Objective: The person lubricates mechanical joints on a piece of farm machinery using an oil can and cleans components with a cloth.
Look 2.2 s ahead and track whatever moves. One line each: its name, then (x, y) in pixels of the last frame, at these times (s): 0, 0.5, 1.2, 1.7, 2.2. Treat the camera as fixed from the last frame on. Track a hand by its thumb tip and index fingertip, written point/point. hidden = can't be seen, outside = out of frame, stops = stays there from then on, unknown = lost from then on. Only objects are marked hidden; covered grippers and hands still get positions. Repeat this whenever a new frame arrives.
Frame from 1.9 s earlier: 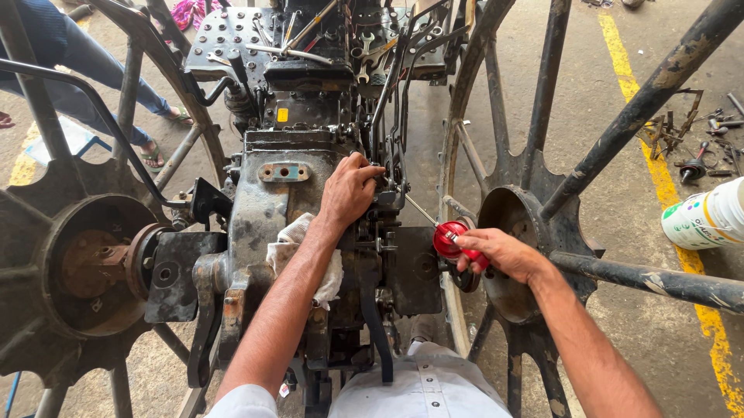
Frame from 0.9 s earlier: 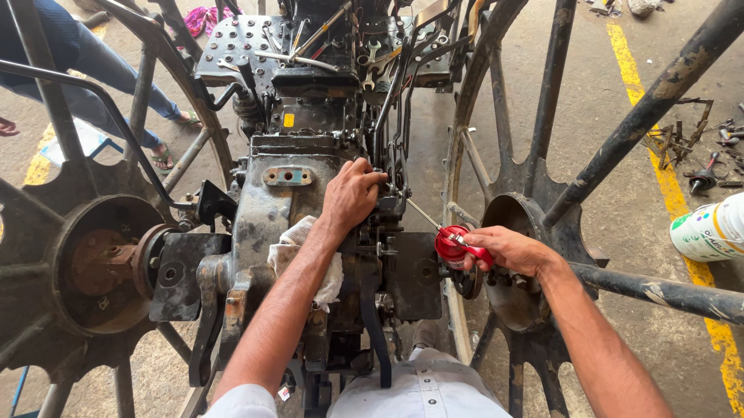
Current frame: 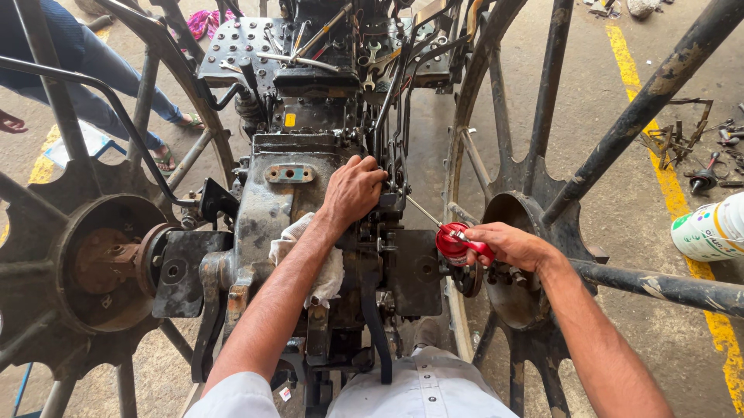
red oil can: (457, 243) (484, 258) (461, 227) (334, 251) (323, 173)
left hand: (378, 180)/(383, 176) (378, 179)/(378, 176) (389, 161)/(408, 144) (242, 196)/(277, 183) (216, 110)/(244, 93)
right hand: (470, 233)/(461, 243) (505, 240)/(504, 263) (497, 266)/(471, 252) (375, 241)/(372, 226) unknown

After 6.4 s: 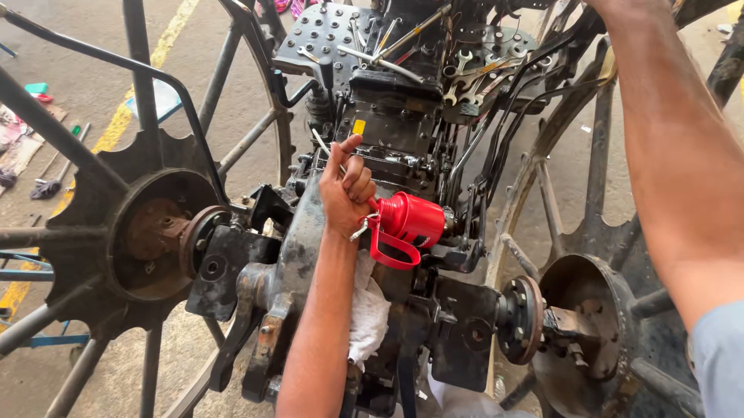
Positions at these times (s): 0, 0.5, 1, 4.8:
red oil can: (408, 222) (404, 220) (396, 246) (361, 268)
left hand: (329, 147)/(358, 139) (325, 145)/(353, 136) (290, 162)/(324, 144) (304, 177)/(332, 171)

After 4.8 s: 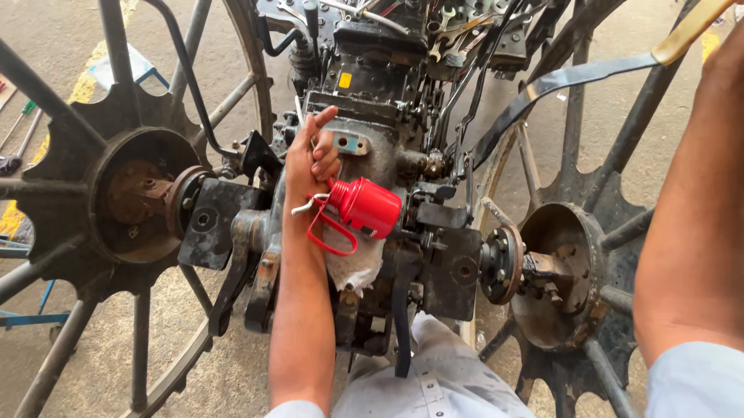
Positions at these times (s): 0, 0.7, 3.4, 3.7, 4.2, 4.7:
red oil can: (365, 208) (375, 213) (393, 253) (401, 289) (436, 351) (412, 355)
metal lever with yellow grip: hidden (528, 55) hidden (517, 43) (496, 103) (496, 103)
left hand: (307, 116)/(335, 111) (317, 121)/(345, 117) (326, 147)/(368, 137) (361, 168)/(398, 164) (428, 234)/(445, 242) (430, 264)/(444, 275)

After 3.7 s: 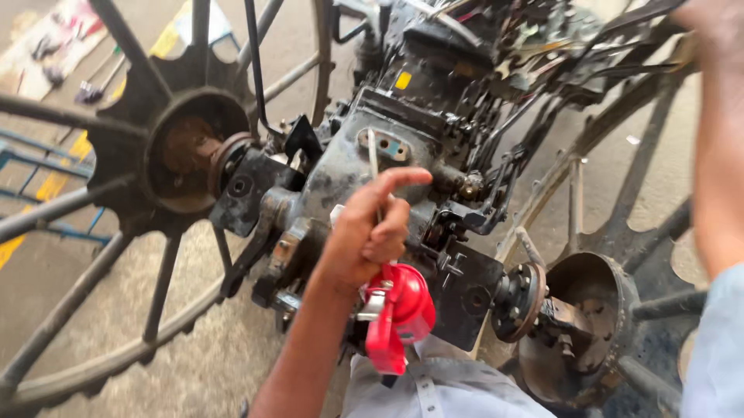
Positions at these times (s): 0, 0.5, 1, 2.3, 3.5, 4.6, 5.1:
red oil can: (399, 307) (422, 375) (397, 373) (393, 376) (397, 373) (400, 367) (395, 388)
metal lever with yellow grip: (581, 79) (545, 136) stops
left hand: (386, 177)/(424, 180) (441, 256)/(457, 268) (437, 286)/(449, 300) (435, 288)/(448, 301) (443, 288)/(454, 301) (448, 283)/(456, 294) (437, 298)/(448, 311)
right hand: (702, 3)/(685, 26) (425, 412)/(451, 346) (400, 370)/(427, 329) (381, 363)/(405, 342) (393, 358)/(422, 342) (390, 355)/(422, 337) (383, 374)/(416, 356)

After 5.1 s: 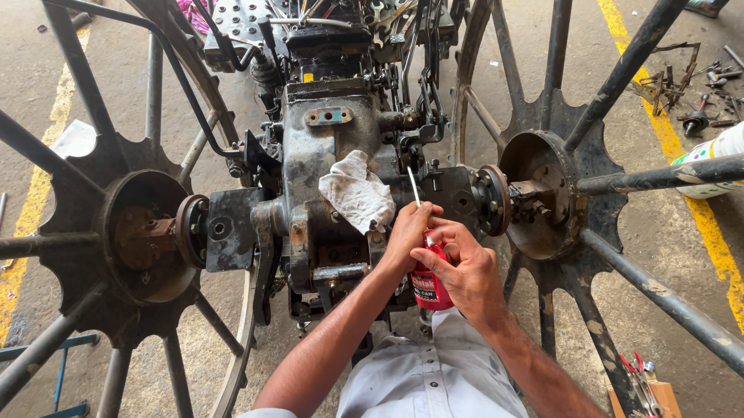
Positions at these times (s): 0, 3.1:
red oil can: (432, 278) (385, 155)
metal lever with yellow grip: (434, 38) (461, 7)
left hand: (425, 203)/(438, 211) (356, 89)/(369, 95)
right hand: (417, 254)/(433, 229) outside

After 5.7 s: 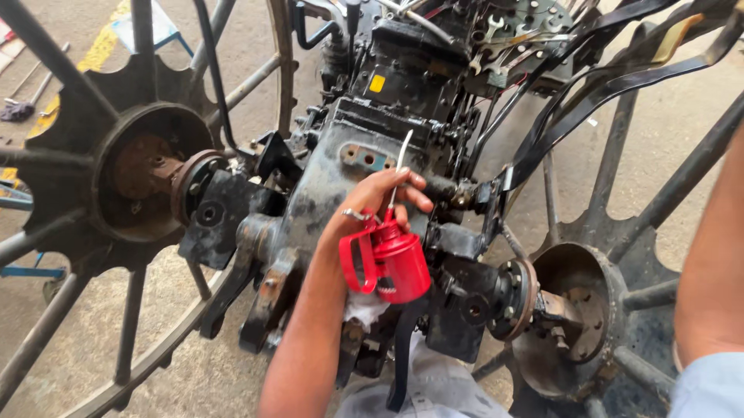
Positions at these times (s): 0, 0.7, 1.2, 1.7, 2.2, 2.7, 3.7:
metal lever with yellow grip: (616, 88) (563, 69) (589, 82) (560, 90) (601, 72) (562, 85) (569, 93)

